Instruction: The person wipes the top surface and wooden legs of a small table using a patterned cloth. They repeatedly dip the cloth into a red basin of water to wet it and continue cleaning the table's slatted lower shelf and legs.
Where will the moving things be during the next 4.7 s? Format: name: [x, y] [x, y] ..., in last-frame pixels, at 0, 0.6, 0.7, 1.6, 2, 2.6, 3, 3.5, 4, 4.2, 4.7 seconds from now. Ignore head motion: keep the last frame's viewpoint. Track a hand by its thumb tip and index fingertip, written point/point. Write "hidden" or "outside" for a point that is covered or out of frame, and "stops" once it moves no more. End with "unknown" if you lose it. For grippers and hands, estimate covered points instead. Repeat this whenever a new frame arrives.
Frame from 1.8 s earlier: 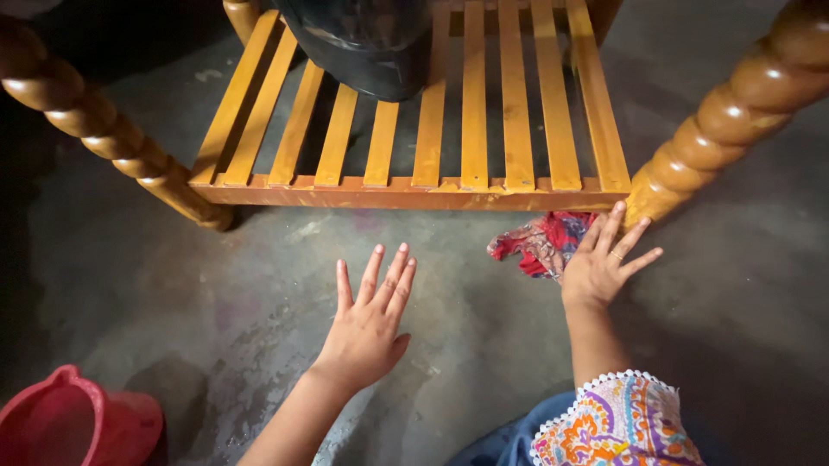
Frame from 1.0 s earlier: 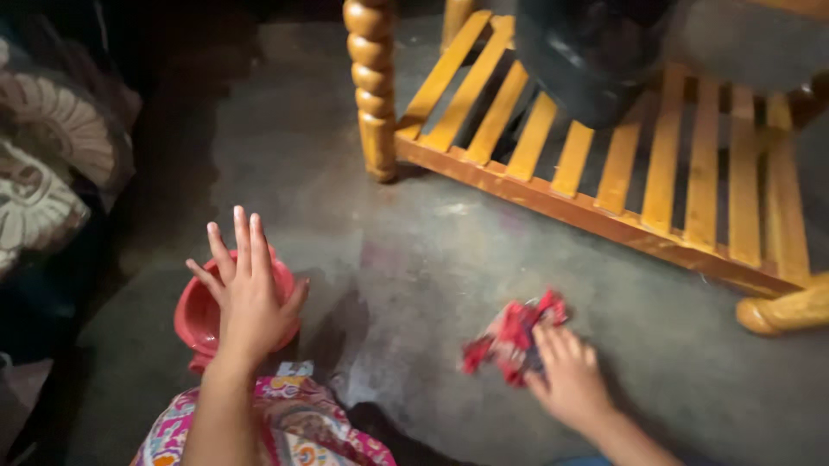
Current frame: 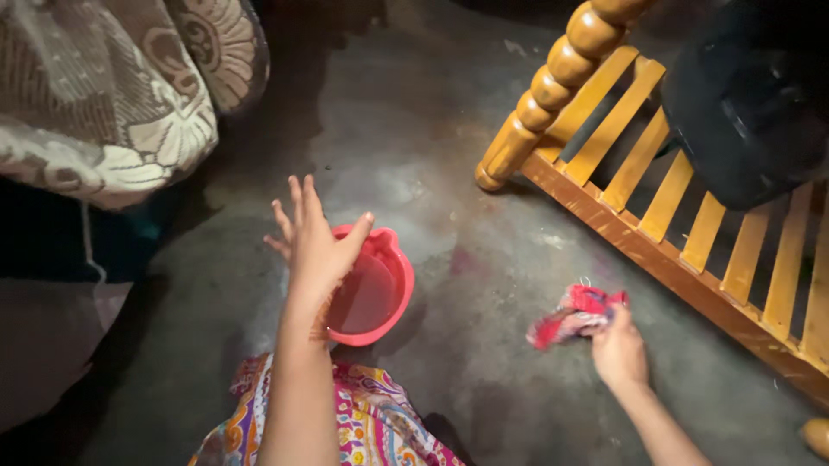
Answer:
red patterned cloth: [579, 317] [360, 271] [369, 265] [360, 270] [357, 283] [359, 278] [346, 307] [337, 284] [340, 269] [342, 267] [352, 260]
left hand: [372, 219]/[306, 177] [331, 199]/[297, 168] [330, 198]/[298, 169] [333, 202]/[305, 172] [336, 204]/[306, 172] [334, 206]/[307, 177] [333, 206]/[306, 176] [334, 216]/[336, 224] [341, 309]/[342, 235] [332, 287]/[327, 234] [347, 292]/[356, 236]
right hand: [599, 324]/[615, 299] [366, 295]/[338, 266] [347, 291]/[345, 277] [361, 298]/[351, 296] [366, 232]/[368, 215] [372, 220]/[374, 217] [355, 302]/[341, 286] [357, 282]/[341, 258] [346, 265]/[345, 255] [356, 268]/[351, 255] [376, 231]/[367, 230]

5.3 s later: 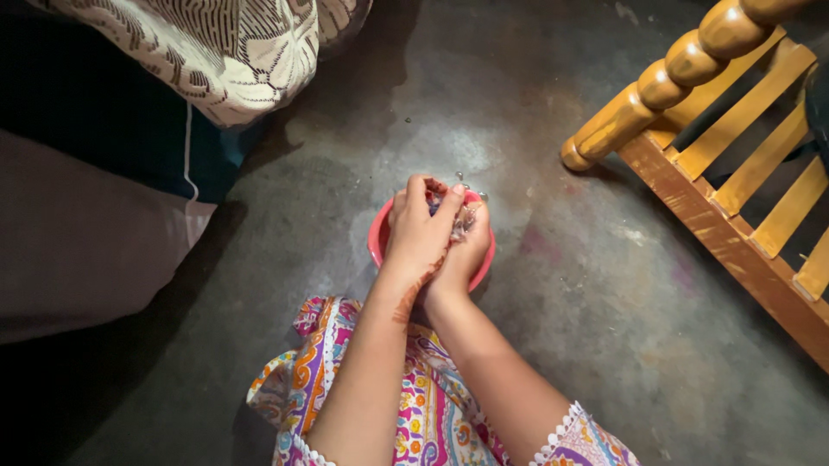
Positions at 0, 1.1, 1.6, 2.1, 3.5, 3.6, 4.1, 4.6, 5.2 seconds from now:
red patterned cloth: [453, 220] [423, 225] [424, 224] [425, 203] hidden hidden hidden hidden hidden
left hand: [461, 189]/[439, 188] [413, 193]/[428, 212] [419, 187]/[434, 194] [429, 192]/[436, 186] [436, 171]/[437, 215] [429, 168]/[435, 213] [440, 154]/[437, 205] [477, 197]/[449, 245] [414, 178]/[419, 224]
right hand: [464, 201]/[451, 207] [435, 186]/[440, 218] [435, 185]/[439, 207] [439, 208]/[461, 176] [416, 221]/[416, 210] [417, 223]/[418, 218] [412, 229]/[436, 197] [408, 263]/[414, 235] [421, 232]/[419, 223]

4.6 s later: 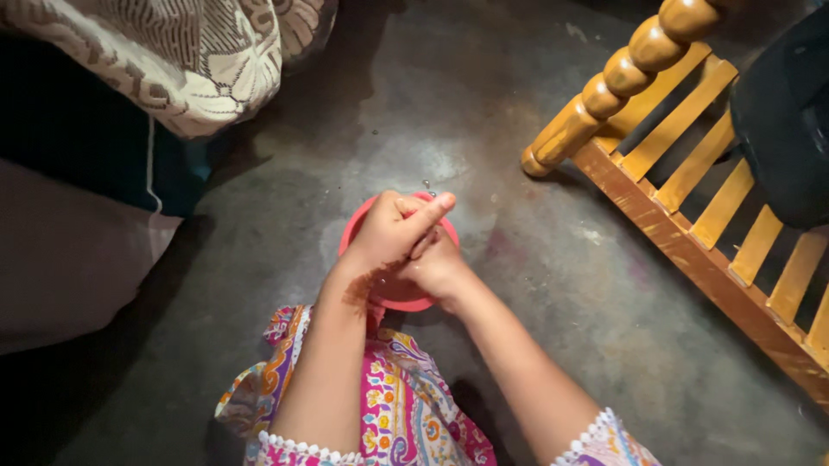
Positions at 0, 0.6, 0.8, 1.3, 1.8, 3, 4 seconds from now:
red patterned cloth: hidden hidden hidden [407, 250] [410, 226] [510, 224] [519, 225]
black motorcycle helmet: [784, 127] [784, 127] [784, 127] [784, 127] [784, 127] [824, 164] outside
left hand: [444, 198]/[421, 246] [386, 183]/[393, 227] [381, 183]/[389, 228] [400, 166]/[404, 221] [371, 149]/[393, 186] [504, 243]/[518, 232] [512, 247]/[526, 230]
right hand: [385, 266]/[390, 239] [396, 235]/[394, 227] [401, 232]/[396, 231] [385, 260]/[414, 214] [398, 304]/[431, 236] outside/[796, 234] outside

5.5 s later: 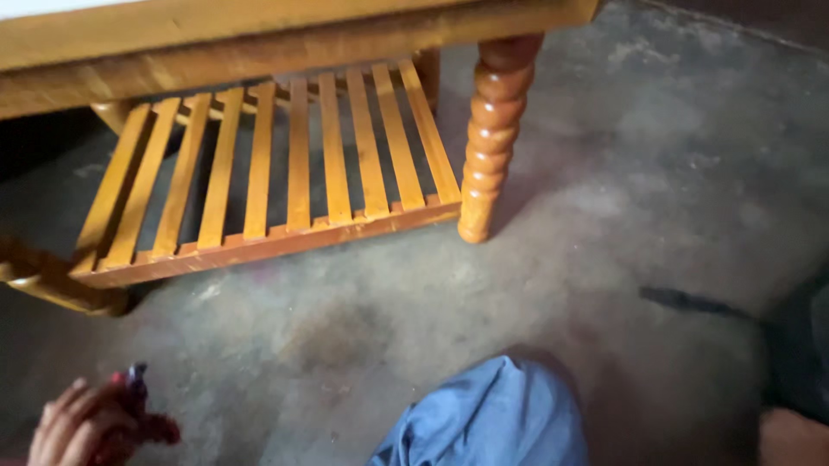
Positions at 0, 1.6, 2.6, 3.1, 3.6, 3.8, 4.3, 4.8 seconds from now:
red patterned cloth: [127, 412] outside outside [98, 133] [282, 138] [413, 160] [591, 111] outside
small wooden table with white top: [278, 110] outside outside outside hidden hidden outside outside
left hand: [122, 423]/[111, 413] outside outside [19, 91]/outside outside outside [118, 95]/outside [301, 44]/outside
right hand: [645, 323]/[628, 322] outside unknown

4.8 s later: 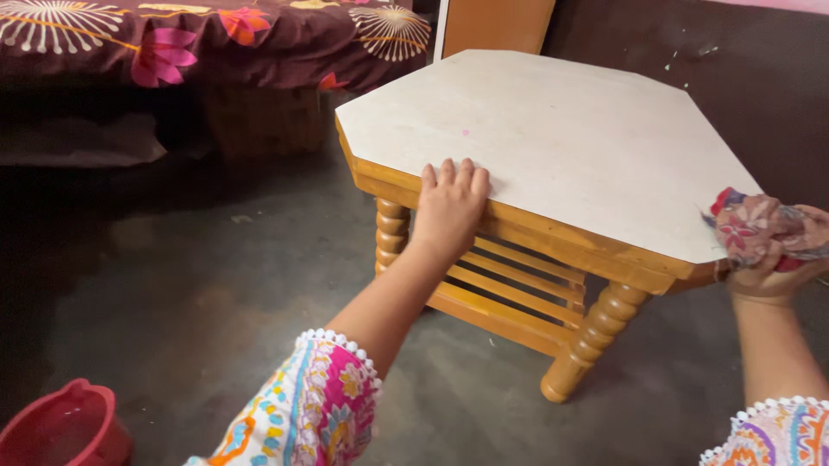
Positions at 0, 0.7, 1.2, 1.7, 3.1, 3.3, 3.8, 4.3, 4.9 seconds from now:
red patterned cloth: [764, 230] [770, 282] outside [712, 266] [410, 203] [338, 179] [536, 247] [359, 186] [447, 215]
small wooden table with white top: [544, 194] [552, 190] [539, 178] [532, 180] [517, 181] stops
left hand: [463, 209]/[474, 174] [471, 209]/[489, 177] [489, 210]/[506, 176] [488, 201]/[503, 171] [323, 276]/[300, 222] [322, 278]/[300, 224] [312, 278]/[296, 227] [300, 279]/[281, 227] [301, 284]/[286, 235]
right hand: [736, 224]/[760, 206] [760, 277]/[802, 273] outside [724, 261]/[749, 243] [376, 223]/[358, 203] [331, 214]/[300, 189] [553, 274]/[490, 269] [388, 229]/[342, 217] [483, 254]/[427, 241]

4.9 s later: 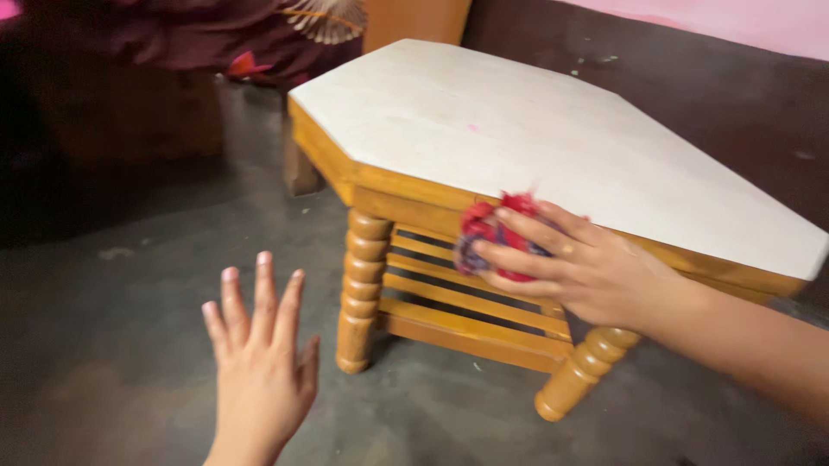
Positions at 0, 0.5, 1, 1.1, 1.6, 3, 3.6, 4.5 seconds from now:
red patterned cloth: [508, 238] [744, 295] [790, 257] [810, 247] [800, 204] [517, 244] [284, 135] [265, 166]
left hand: [315, 340]/[295, 275] [470, 336]/[476, 275] [737, 245]/[728, 203] [736, 242]/[727, 204] [738, 238]/[715, 215] [316, 359]/[297, 295] [219, 362]/[180, 302] [198, 377]/[165, 322]
right hand: [556, 282]/[489, 271] [772, 339]/[729, 317] [761, 277]/[817, 261] [783, 259]/outside [822, 218]/[793, 212] [518, 285]/[534, 220] [239, 178]/[239, 141] [263, 211]/[252, 165]

